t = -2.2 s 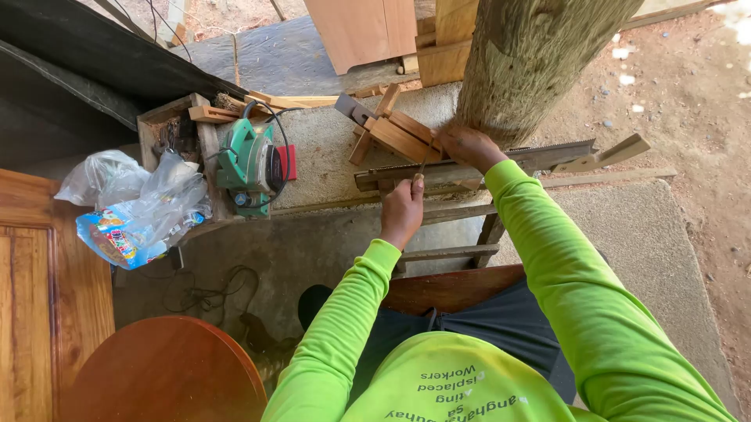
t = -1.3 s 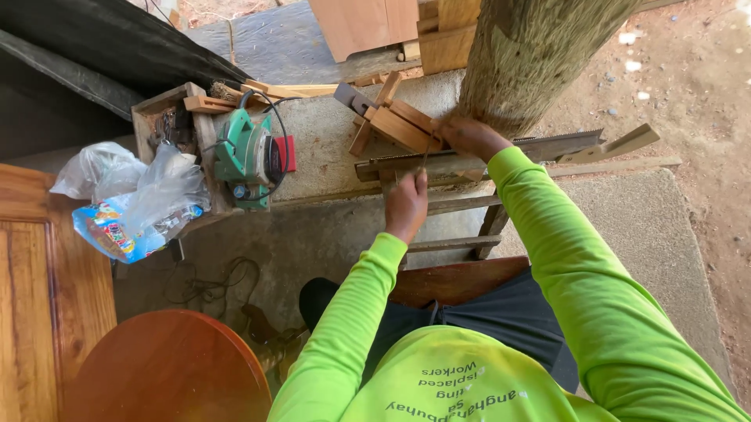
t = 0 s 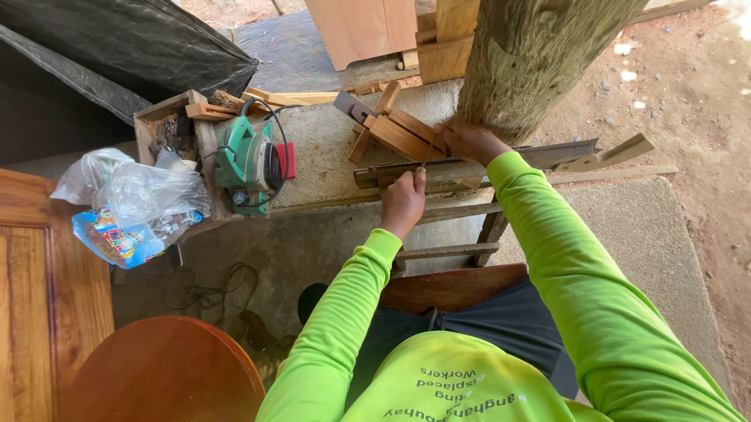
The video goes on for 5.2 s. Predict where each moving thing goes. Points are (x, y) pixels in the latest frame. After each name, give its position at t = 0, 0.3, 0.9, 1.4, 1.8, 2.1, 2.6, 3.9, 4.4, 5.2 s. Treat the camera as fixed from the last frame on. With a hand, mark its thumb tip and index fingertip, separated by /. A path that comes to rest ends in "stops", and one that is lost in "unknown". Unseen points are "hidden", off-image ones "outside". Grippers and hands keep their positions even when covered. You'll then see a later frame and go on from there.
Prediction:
thin metal file: (427, 154) (425, 158) (419, 186) (425, 155) (424, 166) (418, 182) (423, 158) (423, 163) (418, 180) (425, 165)
left hand: (423, 170)/(417, 188) (421, 176)/(417, 190) (415, 204)/(412, 212) (421, 174)/(416, 188) (421, 184)/(414, 198) (416, 199)/(411, 213) (419, 176)/(414, 191) (419, 180)/(415, 192) (415, 196)/(410, 210) (421, 182)/(415, 198)
right hand: (436, 128)/(443, 136) (434, 132)/(446, 146) (426, 156)/(442, 162) (434, 128)/(447, 146) (431, 137)/(447, 155) (425, 152)/(442, 160) (432, 131)/(446, 152) (431, 134)/(446, 153) (424, 150)/(451, 162) (429, 138)/(445, 152)

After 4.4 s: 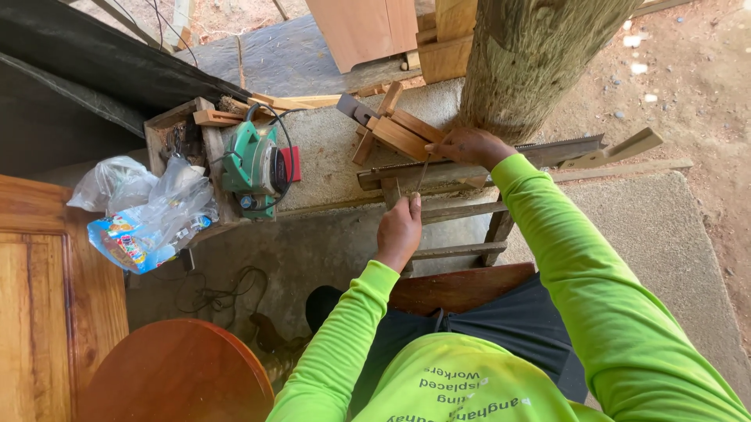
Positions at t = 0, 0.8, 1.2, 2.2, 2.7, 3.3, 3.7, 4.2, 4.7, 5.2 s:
thin metal file: (421, 179) (427, 165) (426, 170) (426, 164) (423, 175) (425, 165) (425, 170) (426, 165) (427, 165) (423, 175)
left hand: (418, 196)/(413, 210) (423, 181)/(418, 197) (422, 187)/(417, 200) (421, 180)/(417, 194) (419, 193)/(415, 207) (421, 181)/(416, 194) (422, 188)/(417, 202) (424, 183)/(419, 193) (422, 183)/(418, 199) (420, 192)/(417, 205)

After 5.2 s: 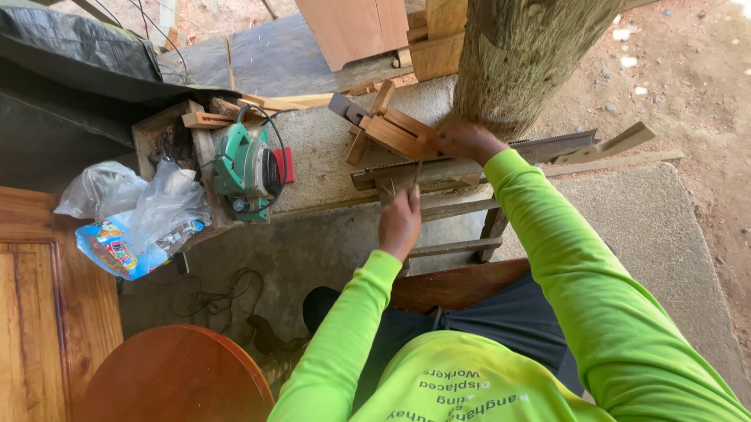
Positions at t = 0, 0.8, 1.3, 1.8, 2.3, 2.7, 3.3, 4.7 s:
thin metal file: (419, 171) (421, 159) (422, 168) (424, 154) (424, 159) (418, 179) (424, 157) (421, 171)
left hand: (417, 189)/(413, 201) (418, 176)/(415, 191) (418, 186)/(412, 198) (421, 171)/(416, 185) (421, 177)/(417, 189) (417, 196)/(414, 207) (419, 175)/(416, 188) (417, 190)/(413, 204)
right hand: (427, 142)/(437, 148) (424, 131)/(451, 148) (424, 140)/(447, 153) (433, 127)/(445, 136) (428, 131)/(445, 141) (421, 148)/(444, 157) (429, 128)/(445, 143) (425, 141)/(443, 150)

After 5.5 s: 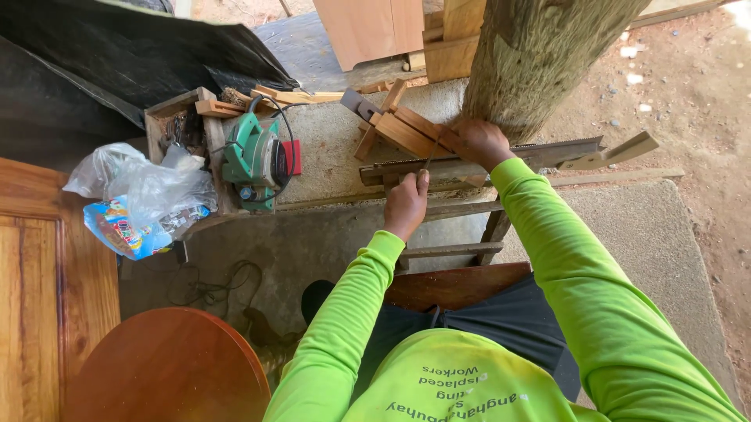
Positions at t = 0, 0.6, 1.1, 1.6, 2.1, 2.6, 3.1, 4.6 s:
thin metal file: (429, 157) (430, 157) (430, 159) (431, 158) (428, 167) (427, 160) (427, 165) (425, 172)
left hand: (426, 172)/(420, 186) (428, 176)/(421, 186) (427, 177)/(421, 187) (427, 177)/(421, 186) (426, 184)/(419, 194) (425, 176)/(419, 188) (423, 181)/(418, 192) (421, 191)/(415, 202)
right hand: (437, 130)/(447, 136) (436, 128)/(451, 142) (436, 128)/(456, 150) (437, 129)/(455, 148) (434, 140)/(447, 149) (434, 134)/(447, 147) (435, 137)/(452, 151) (427, 146)/(448, 154)

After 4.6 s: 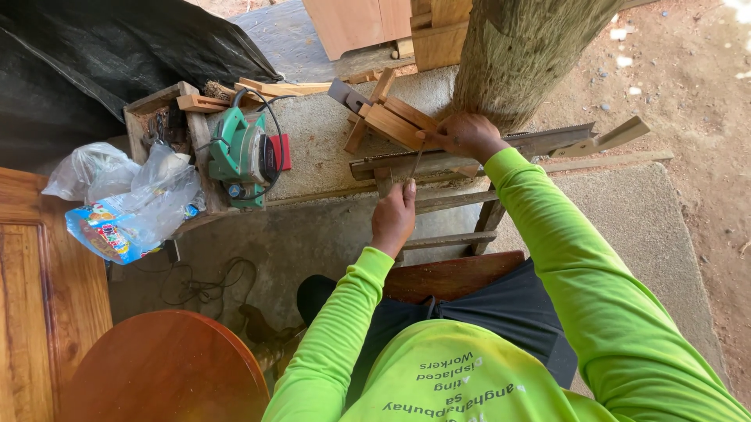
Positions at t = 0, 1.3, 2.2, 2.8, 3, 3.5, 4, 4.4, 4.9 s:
thin metal file: (417, 164) (414, 175) (419, 160) (421, 146) (421, 148) (416, 172) (421, 147) (421, 152) (420, 155)
left hand: (413, 183)/(407, 194) (411, 195)/(406, 205) (416, 178)/(411, 189) (418, 164)/(411, 178) (418, 165)/(411, 180) (412, 191)/(408, 200) (417, 165)/(410, 180) (417, 170)/(412, 182) (419, 171)/(414, 179)
right hand: (418, 138)/(439, 144) (417, 146)/(439, 153) (423, 126)/(446, 147) (434, 117)/(445, 131) (430, 117)/(444, 136) (420, 142)/(440, 151) (431, 116)/(445, 136) (430, 122)/(447, 140) (428, 135)/(437, 138)

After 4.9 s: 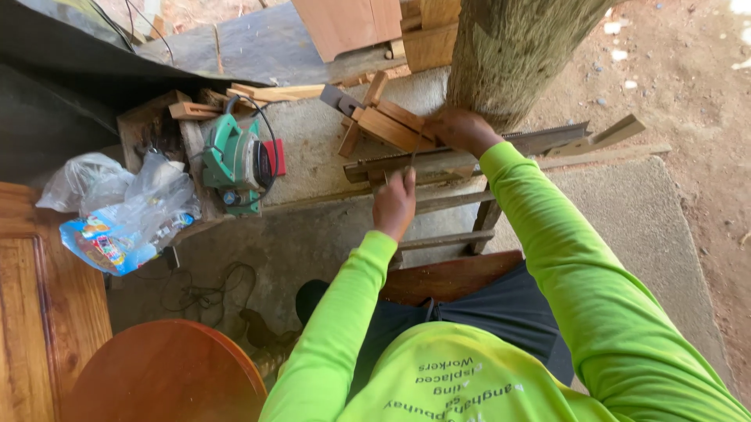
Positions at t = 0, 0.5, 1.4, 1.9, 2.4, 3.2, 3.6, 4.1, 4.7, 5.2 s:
thin metal file: (414, 155) (417, 149) (418, 148) (417, 161) (416, 152) (410, 179) (420, 137) (417, 153) (421, 144) (418, 157)
left hand: (413, 171)/(409, 179) (412, 168)/(408, 182) (415, 164)/(409, 183) (413, 180)/(407, 192) (414, 170)/(407, 186) (408, 198)/(401, 209) (415, 155)/(410, 168) (415, 172)/(408, 186) (418, 162)/(412, 177) (417, 175)/(410, 187)
right hand: (422, 134)/(431, 137) (426, 119)/(441, 134) (426, 114)/(443, 138) (423, 130)/(432, 137) (425, 123)/(436, 129) (415, 148)/(443, 152) (429, 103)/(445, 133) (423, 123)/(442, 139) (428, 109)/(440, 132) (427, 128)/(435, 137)

